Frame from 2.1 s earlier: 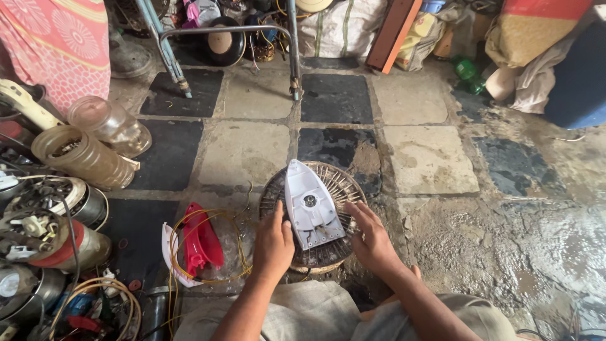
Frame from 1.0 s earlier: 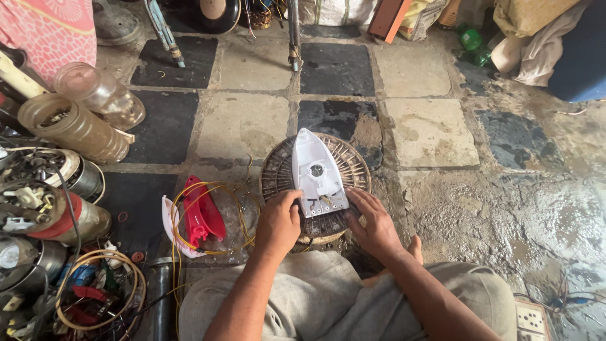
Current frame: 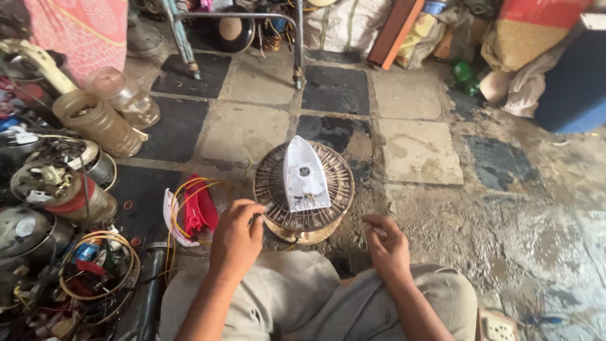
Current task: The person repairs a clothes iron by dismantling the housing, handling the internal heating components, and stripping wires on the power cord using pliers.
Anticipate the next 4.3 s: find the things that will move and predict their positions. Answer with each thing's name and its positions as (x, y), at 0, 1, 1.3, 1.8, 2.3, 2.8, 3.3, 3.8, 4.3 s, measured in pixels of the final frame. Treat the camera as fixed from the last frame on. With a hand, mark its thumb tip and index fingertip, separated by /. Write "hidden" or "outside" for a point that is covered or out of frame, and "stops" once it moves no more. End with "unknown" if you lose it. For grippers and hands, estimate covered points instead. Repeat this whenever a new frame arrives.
white clothes iron body: (305, 175) (323, 182) (324, 184) (328, 184) (330, 181) (330, 182) (329, 182) (326, 184) (317, 182)
left hand: (260, 218)/(260, 208) (330, 216)/(329, 212) (296, 199)/(292, 190) (324, 211)/(323, 205) (340, 202)/(346, 201) (339, 200)/(344, 198) (338, 202)/(341, 199) (317, 190)/(315, 186) (316, 190)/(314, 185)
right hand: (368, 229)/(365, 219) (372, 249)/(368, 243) (343, 230)/(343, 223) (360, 206)/(358, 210) (354, 207)/(352, 213) (355, 210)/(354, 213) (354, 210)/(354, 217) (365, 211)/(364, 209) (339, 193)/(342, 185)

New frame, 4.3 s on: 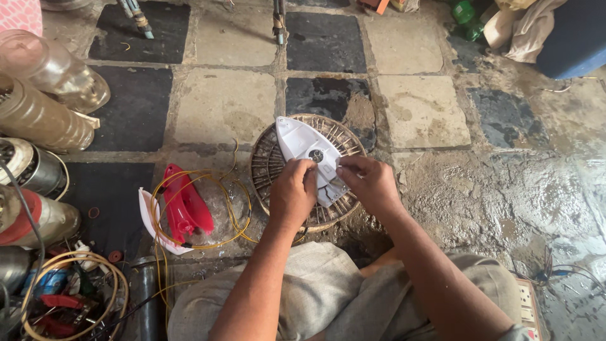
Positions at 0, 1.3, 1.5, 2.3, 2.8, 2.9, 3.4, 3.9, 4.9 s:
red plastic iron housing: (187, 203) (187, 203) (187, 203) (187, 203) (187, 203) (187, 203) (192, 198) (206, 178) (207, 181)
thin yellow wire coil: (201, 208) (201, 208) (201, 208) (201, 208) (201, 208) (201, 208) (206, 207) (213, 181) (213, 187)
left hand: (314, 170)/(312, 165) (310, 159)/(310, 151) (321, 161)/(313, 158) (318, 187)/(324, 173) (320, 191)/(325, 170) (319, 191)/(326, 168) (178, 206)/(163, 198) (180, 185)/(172, 188) (168, 184)/(172, 189)
right hand: (341, 172)/(343, 161) (335, 179)/(340, 177) (333, 179)/(340, 177) (335, 181)/(339, 180) (336, 179)/(339, 178) (336, 180)/(340, 177) (437, 202)/(442, 192) (437, 204)/(440, 198) (434, 208)/(436, 202)

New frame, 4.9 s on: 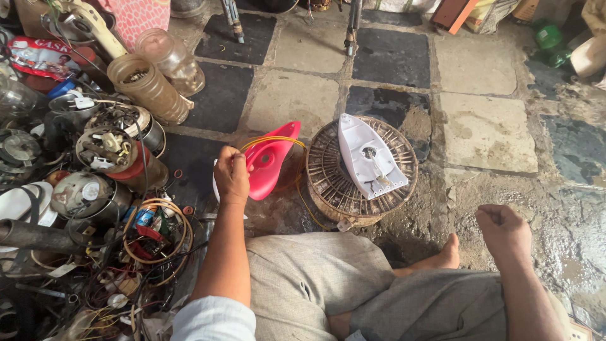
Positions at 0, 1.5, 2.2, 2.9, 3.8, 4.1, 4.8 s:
red plastic iron housing: (268, 161) (266, 166) (271, 178) (277, 179) (273, 192) stops
left hand: (240, 154)/(242, 158) (229, 154)/(241, 154) (257, 164)/(257, 159) (284, 203)/(281, 201) (328, 236)/(330, 234) (334, 239)/(333, 234) (339, 207)/(335, 206)
right hand: (479, 216)/(483, 211) (476, 216)/(480, 211) (475, 215)/(479, 210) (476, 217)/(481, 212) (469, 215)/(474, 207) (469, 215)/(473, 208) (466, 215)/(468, 210)

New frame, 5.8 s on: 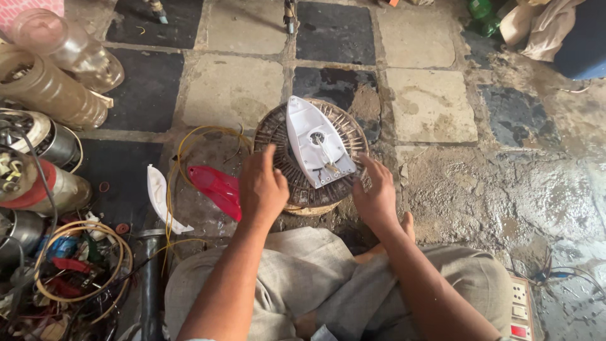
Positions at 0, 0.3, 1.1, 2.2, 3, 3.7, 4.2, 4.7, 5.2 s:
left hand: (274, 169)/(263, 144) (295, 179)/(295, 146) (312, 187)/(310, 179) (314, 185)/(313, 176) (322, 185)/(322, 182) (327, 188)/(320, 174) outside outside outside
right hand: (359, 179)/(367, 154) (349, 182)/(352, 159) (344, 192)/(338, 176) (347, 192)/(343, 176) (349, 189)/(360, 159) (378, 191)/(382, 168) (391, 185)/(392, 176) (378, 183)/(379, 175) (387, 183)/(389, 175)

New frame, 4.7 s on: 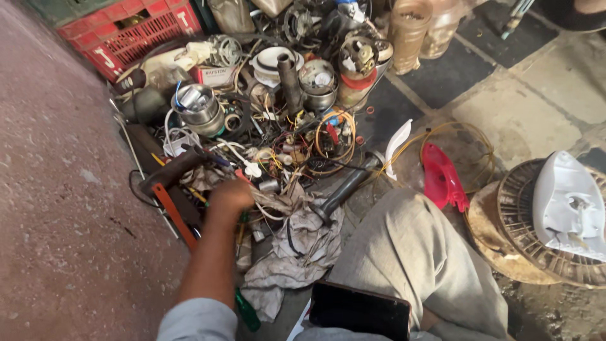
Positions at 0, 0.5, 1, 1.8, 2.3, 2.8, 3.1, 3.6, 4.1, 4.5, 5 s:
white clothes iron body: (571, 207) (571, 207) (571, 207) (571, 207) (589, 221) (583, 213) (574, 211) (568, 208) stops
red-handled pliers: hidden hidden hidden (562, 285) (557, 334) (596, 326) outside outside (576, 311) (584, 325) outside
left hand: (247, 194)/(244, 195) (246, 164)/(243, 151) (223, 156)/(224, 153) (602, 253)/outside (572, 248)/(579, 251) (576, 249)/(578, 253) (579, 250)/(579, 249) (581, 252)/(579, 248) (584, 250)/(576, 247) (561, 243)/(575, 246) (570, 245)/(576, 246)
right hand: (574, 312)/(581, 310) (589, 324)/(596, 321) (602, 340)/(605, 337) (503, 321)/(518, 320) outside/(529, 336) outside/(597, 327) (600, 340)/outside outside outside/(575, 326) outside/(567, 338) outside

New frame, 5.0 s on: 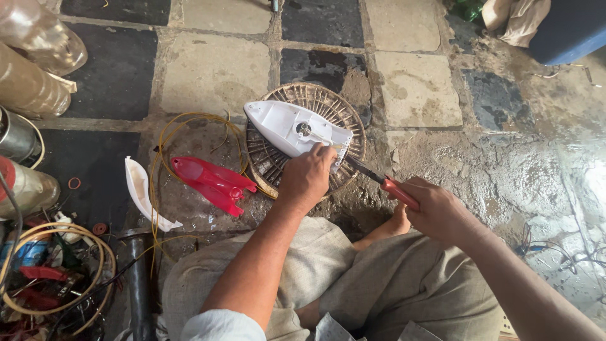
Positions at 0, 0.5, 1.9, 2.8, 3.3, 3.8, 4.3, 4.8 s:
red-handled pliers: (383, 182) (383, 181) (345, 204) (377, 164) (373, 165) (377, 168) (370, 181) (367, 185)
right hand: (405, 206)/(386, 188) (415, 207)/(391, 181) (331, 233)/(329, 220) (407, 172)/(378, 153) (410, 176)/(376, 157) (408, 184)/(377, 161) (384, 199)/(376, 178) (386, 214)/(370, 187)

